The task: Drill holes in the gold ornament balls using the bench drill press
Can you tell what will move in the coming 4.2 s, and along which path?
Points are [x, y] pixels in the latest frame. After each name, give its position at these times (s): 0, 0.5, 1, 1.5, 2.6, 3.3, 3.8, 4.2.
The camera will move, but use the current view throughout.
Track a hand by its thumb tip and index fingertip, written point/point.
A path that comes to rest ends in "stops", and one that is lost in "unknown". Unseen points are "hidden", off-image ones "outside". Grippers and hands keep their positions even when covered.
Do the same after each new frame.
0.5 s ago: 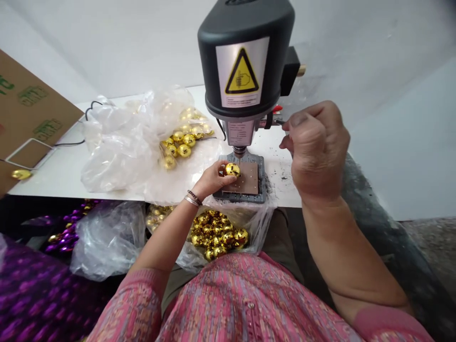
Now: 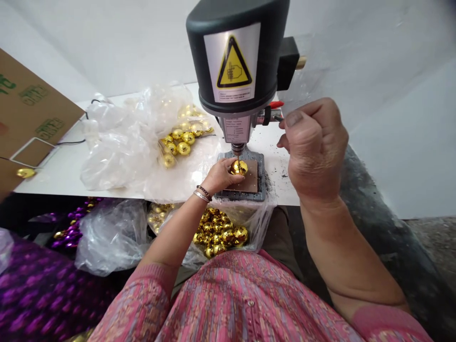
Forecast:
drill press feed lever with red grip: [292, 123] [291, 153] [279, 158] [300, 109] [298, 124] [293, 130] stops
gold ornament ball: [239, 169] [239, 169] [240, 170] [233, 181] hidden hidden hidden hidden
gold ornament ball: [169, 161] [169, 161] [169, 161] [169, 161] [172, 164] [193, 165] [200, 180] [218, 181]
left hand: [242, 177]/[240, 162] [242, 178]/[241, 161] [243, 178]/[241, 163] [234, 193]/[235, 173] [175, 170]/[167, 155] [197, 173]/[193, 157] [193, 174]/[211, 172] [216, 176]/[221, 172]
right hand: [288, 111]/[286, 128] [279, 151]/[275, 153] [272, 163]/[270, 159] [306, 73]/[291, 98] [303, 104]/[285, 123] [293, 109]/[288, 124] [294, 112]/[289, 126] [297, 114]/[290, 127]

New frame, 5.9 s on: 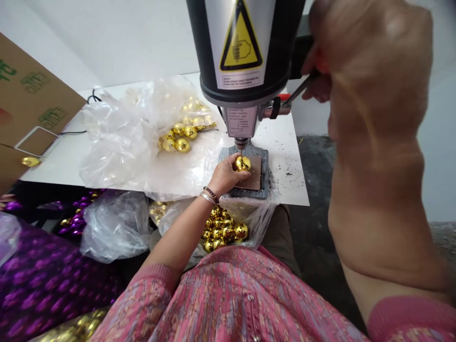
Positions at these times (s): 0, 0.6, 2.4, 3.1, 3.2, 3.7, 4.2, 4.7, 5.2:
drill press feed lever with red grip: hidden [297, 154] [299, 121] [319, 44] [319, 44] [315, 73] [301, 149] [294, 157] [304, 114]
gold ornament ball: [182, 145] [182, 145] [194, 143] [235, 163] [236, 164] [242, 165] stops
left hand: [250, 174]/[244, 156] [249, 174]/[244, 155] [200, 147]/[194, 138] [240, 168]/[236, 158] [241, 168]/[236, 157] [245, 173]/[241, 155] stops

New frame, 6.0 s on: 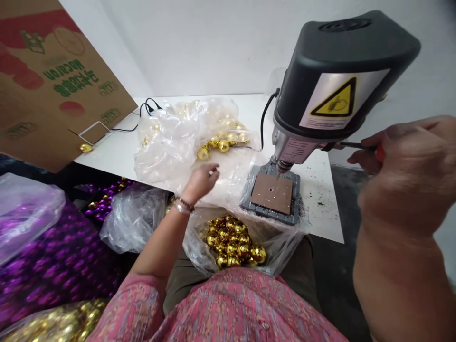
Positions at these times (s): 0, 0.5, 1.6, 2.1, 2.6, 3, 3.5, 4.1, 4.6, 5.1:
drill press feed lever with red grip: [379, 152] [377, 161] [397, 89] [396, 105] [395, 124] [360, 187] [342, 191] [384, 142] [380, 150] [379, 153]
gold ornament ball: [202, 154] hidden [257, 180] [270, 182] [275, 185] [275, 185] [275, 185] [270, 192] hidden hidden
left hand: [216, 173]/[219, 166] [203, 158]/[202, 150] [262, 179]/[254, 173] [274, 189]/[267, 175] [279, 194]/[277, 179] [278, 193]/[276, 179] [277, 194]/[275, 178] [275, 204]/[271, 193] [224, 155]/[224, 153] [229, 146]/[225, 142]
right hand: [391, 130]/[370, 143] [375, 149]/[356, 159] [419, 35]/[393, 72] unknown

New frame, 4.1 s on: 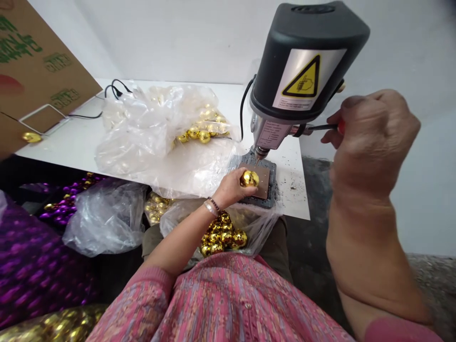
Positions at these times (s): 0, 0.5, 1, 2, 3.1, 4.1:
drill press feed lever with red grip: [341, 126] [338, 134] [337, 136] [346, 119] [351, 138] [312, 171]
gold ornament ball: [204, 137] [204, 137] [207, 133] [246, 172] [253, 172] [254, 174]
left hand: [254, 191]/[251, 181] [204, 145]/[205, 144] [210, 137]/[205, 132] [250, 179]/[248, 166] [256, 182]/[253, 162] [254, 183]/[256, 165]
right hand: [347, 100]/[342, 124] [340, 113]/[331, 128] [341, 116]/[325, 136] [357, 83]/[347, 114] [329, 128]/[334, 140] [298, 168]/[299, 163]

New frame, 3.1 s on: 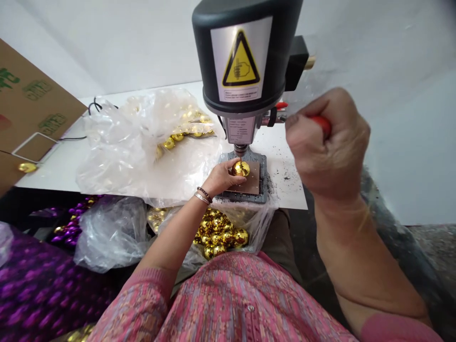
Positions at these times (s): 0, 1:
drill press feed lever with red grip: [316, 124] [289, 164]
right hand: [291, 117]/[300, 128] [276, 162]/[274, 158]

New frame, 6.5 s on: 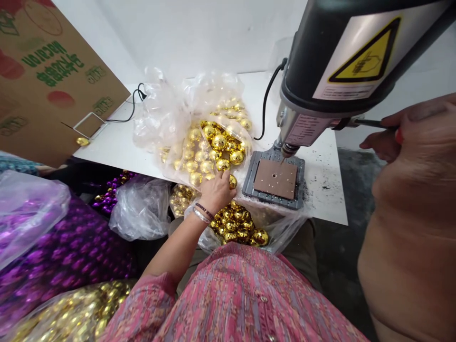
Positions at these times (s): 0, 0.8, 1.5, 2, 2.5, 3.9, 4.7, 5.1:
drill press feed lever with red grip: [398, 133] hidden hidden [417, 122] [371, 168] [425, 106] [413, 115] [422, 102]
gold ornament ball: [231, 181] [265, 170] [275, 170] [278, 171] [278, 170] hidden hidden hidden
gold ornament ball: hidden [234, 158] [234, 158] [234, 158] [234, 158] [234, 158] [250, 165] [268, 166]
left hand: [233, 187]/[229, 176] [272, 171]/[270, 170] [281, 179]/[277, 163] [282, 180]/[280, 164] [281, 180]/[279, 164] [233, 173]/[239, 169] [246, 158]/[252, 159] [276, 172]/[273, 162]

